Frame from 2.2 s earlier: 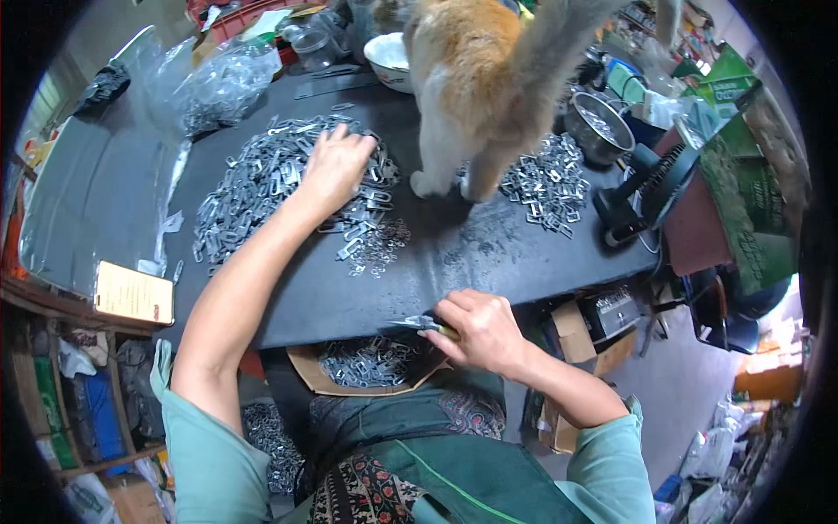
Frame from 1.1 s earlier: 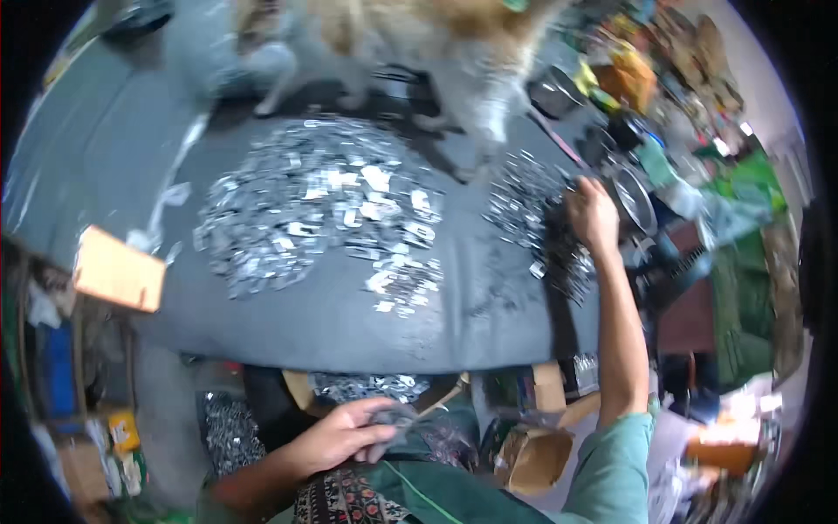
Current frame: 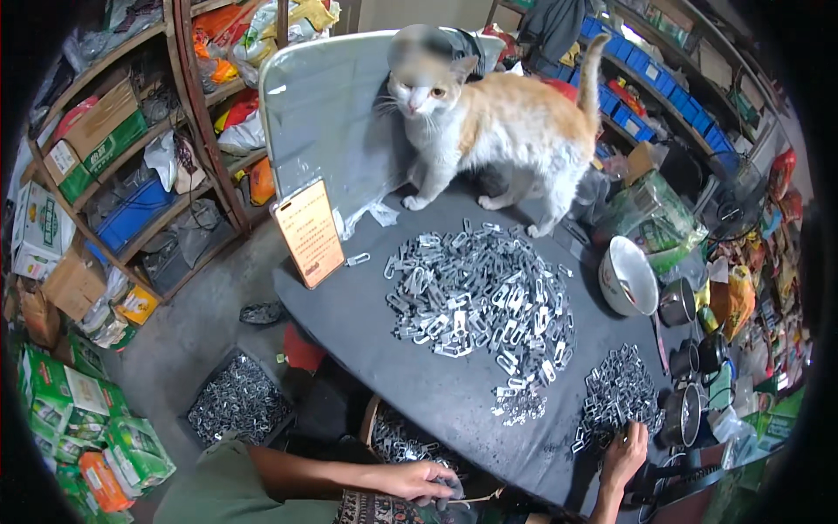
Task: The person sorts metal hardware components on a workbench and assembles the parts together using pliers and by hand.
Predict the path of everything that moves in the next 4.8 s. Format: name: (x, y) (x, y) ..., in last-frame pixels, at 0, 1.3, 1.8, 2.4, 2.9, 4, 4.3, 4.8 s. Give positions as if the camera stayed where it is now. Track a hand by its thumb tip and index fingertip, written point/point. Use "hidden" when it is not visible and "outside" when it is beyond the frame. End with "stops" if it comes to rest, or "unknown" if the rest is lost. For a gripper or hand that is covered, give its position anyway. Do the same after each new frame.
yellow-handled needle-nose pliers: hidden hidden hidden hidden hidden (506, 133) (518, 202) hidden
dark patterned cloth sleeve: (262, 313) (262, 313) (262, 313) (262, 313) (274, 311) outside (463, 70) (439, 76)
metal snap hook: (446, 486) hidden hidden hidden hidden hidden hidden (416, 376)
left hand: (452, 494)/(457, 494) (420, 480)/(439, 471) (262, 334)/(266, 337) (303, 304)/(312, 322) (296, 316)/(300, 319) outside (478, 77)/(474, 92) (418, 387)/(433, 367)
right hand: (623, 438)/(631, 425) (543, 86)/(555, 97) (526, 111)/(530, 99) (591, 185)/(597, 175) (630, 192)/(636, 182) (489, 139)/(503, 129) (512, 214)/(526, 211) (593, 448)/(608, 443)

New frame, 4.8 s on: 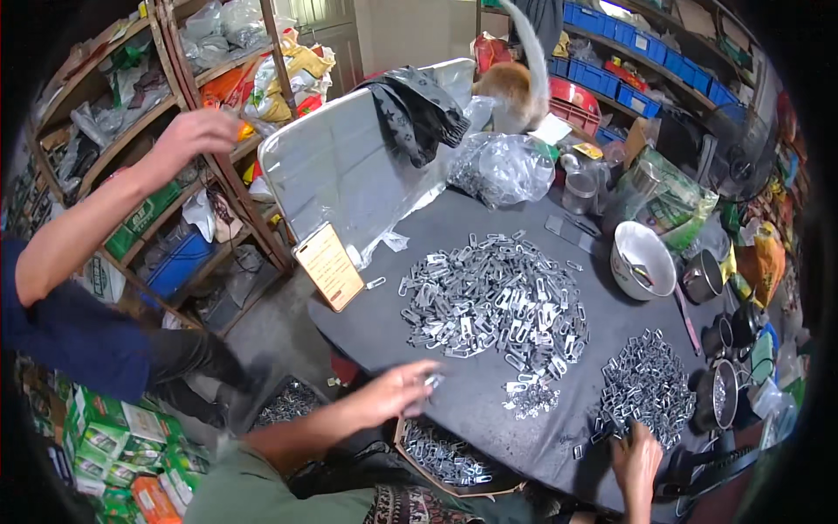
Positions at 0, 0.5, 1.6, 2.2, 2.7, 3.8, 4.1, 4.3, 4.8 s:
yellow-handled needle-nose pliers: hidden hidden (563, 447) (545, 470) (508, 472) (541, 436) (530, 441) (522, 427) (553, 451)
metal snap hook: (431, 381) hidden (501, 455) (494, 465) (484, 473) (468, 477) (456, 480) (456, 487) (459, 488)
rectangular metal ring: hidden hidden (522, 448) (514, 461) (494, 475) (480, 487) (468, 488) (469, 497) (471, 496)
left hand: (432, 390)/(448, 372) (456, 483)/(466, 483) (502, 458)/(507, 456) (494, 467)/(498, 466) (481, 476)/(485, 473) (472, 483)/(481, 483) (460, 488)/(468, 485) (461, 496)/(467, 493) (464, 496)/(467, 493)
right hand: (616, 442)/(631, 435) (619, 443)/(625, 444) (527, 451)/(535, 452) (511, 469)/(525, 461) (497, 479)/(513, 474) (539, 454)/(551, 442) (527, 459)/(540, 448) (522, 445)/(535, 435) (551, 465)/(566, 452)

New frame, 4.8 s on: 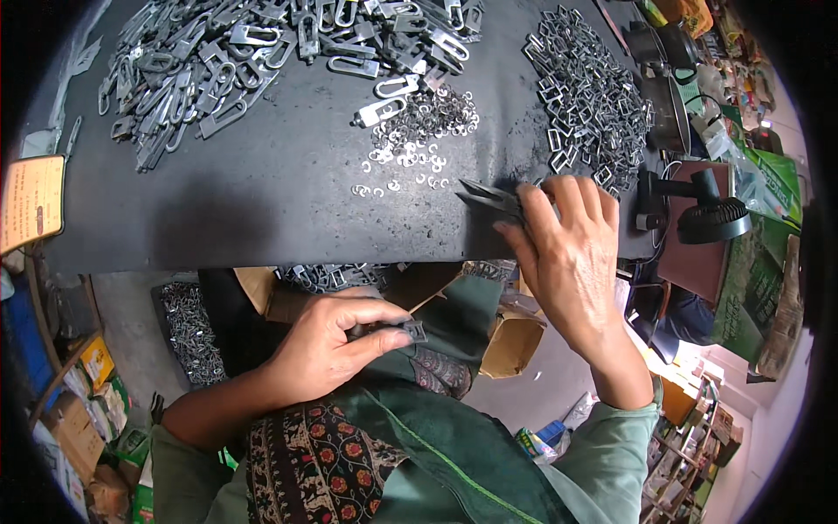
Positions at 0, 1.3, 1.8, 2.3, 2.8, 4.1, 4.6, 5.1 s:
yellow-handled needle-nose pliers: (503, 203) (464, 296) (490, 275) (540, 203) (472, 281) (425, 212) (415, 181) (410, 180)
metal snap hook: (389, 329) (389, 305) (362, 296) hidden hidden hidden hidden hidden
rectangular metal ring: (415, 331) (415, 309) (393, 297) hidden hidden hidden hidden hidden
metal snap hook: hidden hidden hidden hidden (364, 314) (338, 316) (341, 342) (326, 315)
rectangular metal ring: hidden hidden hidden hidden (435, 297) (361, 304) (369, 343) (352, 318)
left hand: (406, 341)/(405, 327) (405, 317)/(412, 310) (367, 329)/(379, 283) (345, 311)/(350, 260) (364, 316)/(369, 269) (343, 321)/(361, 296) (354, 355)/(362, 336) (340, 333)/(350, 304)
right hand: (509, 227)/(528, 203) (482, 317)/(489, 272) (515, 292)/(534, 274) (537, 210)/(556, 209) (444, 303)/(452, 293) (433, 247)/(455, 202) (452, 205)/(431, 160) (452, 191)/(445, 158)

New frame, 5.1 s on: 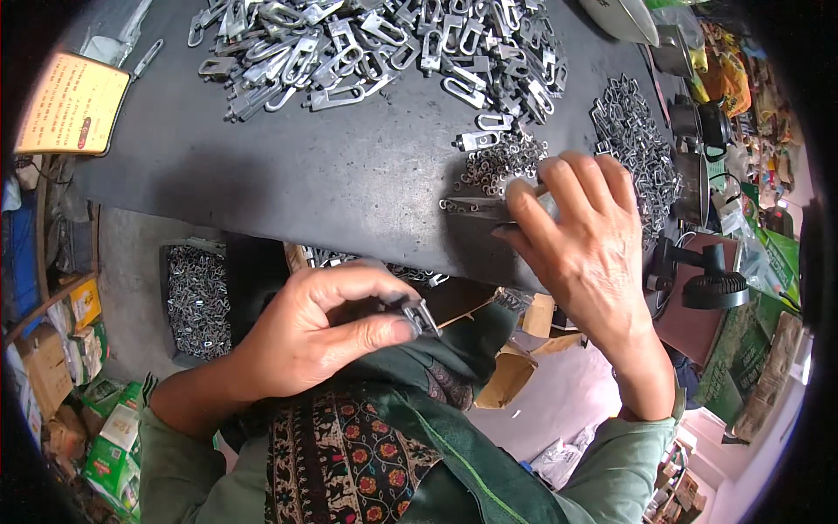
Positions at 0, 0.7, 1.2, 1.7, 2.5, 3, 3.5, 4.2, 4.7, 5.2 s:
yellow-handled needle-nose pliers: (492, 208) (479, 275) (481, 298) (485, 333) (607, 115) (602, 225) (565, 252) (539, 310) (521, 328) (513, 326)
metal snap hook: (395, 312) (382, 286) (400, 303) (419, 327) hidden hidden hidden hidden hidden hidden
rectangular metal ring: (420, 318) (410, 291) (427, 310) (447, 325) hidden hidden hidden hidden hidden hidden
metal snap hook: hidden hidden hidden hidden (217, 11) (253, 75) (303, 158) (476, 309) (470, 329) (453, 333)
rectangular metal ring: hidden hidden hidden hidden hidden hidden hidden (508, 301) (496, 311) (482, 324)
small C-shaped metal washer: (444, 204) (428, 279) hidden hidden hidden hidden hidden hidden hidden hidden
left hand: (410, 331)/(417, 306) (394, 306)/(406, 290) (419, 318)/(427, 305) (392, 86)/(368, 34) (245, 6)/outside (349, 25)/outside (302, 106)/(334, 105) (471, 317)/(474, 295) (463, 344)/(469, 325) (443, 333)/(452, 324)
right hand: (523, 227)/(528, 199) (501, 291)/(515, 247) (497, 314)/(509, 278) (484, 348)/(503, 326) (605, 123)/(617, 129) (605, 241)/(615, 228) (569, 271)/(578, 254) (521, 315)/(525, 310) (500, 334)/(510, 326) (485, 339)/(493, 328)

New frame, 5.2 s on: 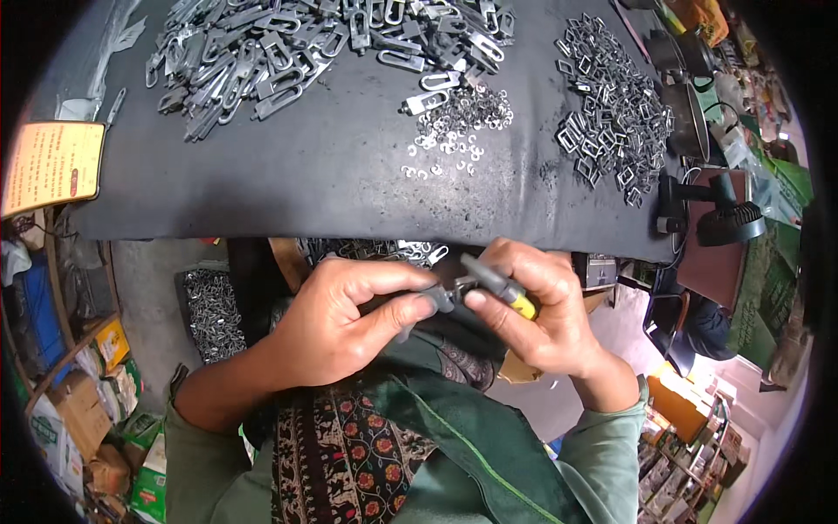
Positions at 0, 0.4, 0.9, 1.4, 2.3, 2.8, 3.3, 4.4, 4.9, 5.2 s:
yellow-handled needle-nose pliers: (496, 284) (477, 308) (479, 169) (465, 152) (488, 271) (589, 163) (577, 143) (571, 198) (523, 262) (473, 270)
metal snap hook: (433, 300) (420, 316) (388, 287) (370, 292) (409, 279) hidden hidden hidden hidden hidden
rectangular metal ring: (462, 287) (441, 309) (412, 279) (394, 292) (434, 280) hidden hidden hidden hidden hidden
metal snap hook: hidden hidden hidden hidden hidden hidden (423, 292) (444, 270) (456, 279) (420, 290)
rectangular metal ring: hidden hidden hidden hidden hidden hidden hidden (549, 201) (482, 264) (444, 283)
left hand: (421, 301)/(433, 292) (418, 327)/(427, 308) (384, 297)/(407, 279) (375, 307)/(386, 286) (415, 287)/(428, 272) (343, 282)/(364, 244) (411, 302)/(442, 276) (442, 274)/(450, 277) (457, 290)/(468, 292) (423, 301)/(441, 284)
right hand: (469, 302)/(475, 289) (459, 321)/(464, 309) (489, 205)/(507, 166) (488, 175)/(491, 144) (506, 291)/(522, 256) (580, 173)/(600, 181) (568, 153)/(591, 162) (556, 209)/(571, 212) (484, 274)/(491, 267) (459, 292)/(469, 271)

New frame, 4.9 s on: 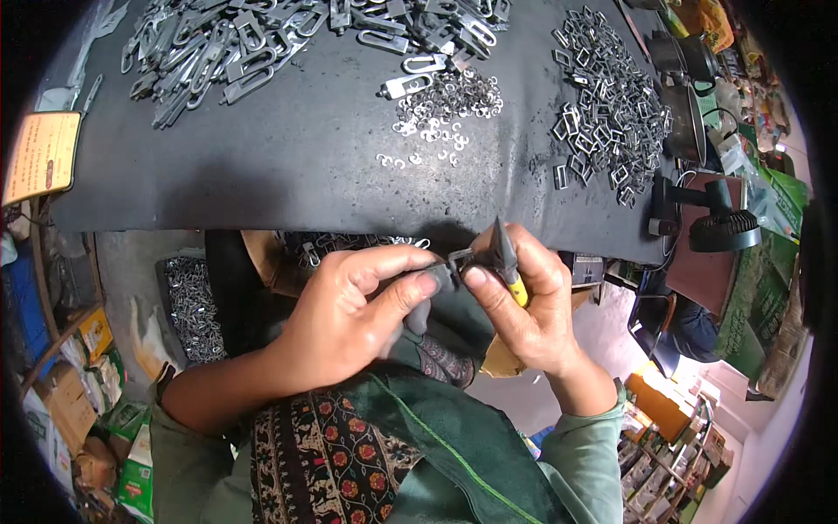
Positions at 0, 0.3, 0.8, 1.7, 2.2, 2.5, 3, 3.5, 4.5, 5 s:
yellow-handled needle-nose pliers: (507, 262) (452, 268) (438, 139) (438, 128) (418, 134) (409, 143) (418, 193) (422, 234) (543, 248) (559, 185)
metal snap hook: (433, 278) (395, 287) (367, 326) (356, 291) (353, 288) (352, 288) (329, 259) (333, 253) hidden hidden
rectangular metal ring: (462, 262) (421, 281) (397, 333) (382, 292) (379, 290) (379, 290) (357, 258) (362, 252) hidden hidden
small C-shaped metal washer: hidden hidden (396, 165) (396, 165) (396, 165) (392, 166) (399, 223) (401, 249) hidden hidden
left hand: (435, 290)/(447, 291) (397, 300)/(418, 282) (371, 341)/(390, 320) (364, 305)/(373, 286) (361, 301)/(370, 286) (361, 304)/(365, 281) (337, 279)/(351, 259) (340, 264)/(357, 243) (216, 49)/(232, 26) (159, 147)/(174, 115)
right hand: (464, 274)/(472, 266) (436, 292)/(448, 269) (464, 153)/(469, 119) (467, 148)/(459, 113) (456, 138)/(441, 105) (448, 142)/(433, 111) (453, 208)/(445, 144) (446, 261)/(455, 197) (538, 257)/(558, 249) (556, 192)/(575, 200)

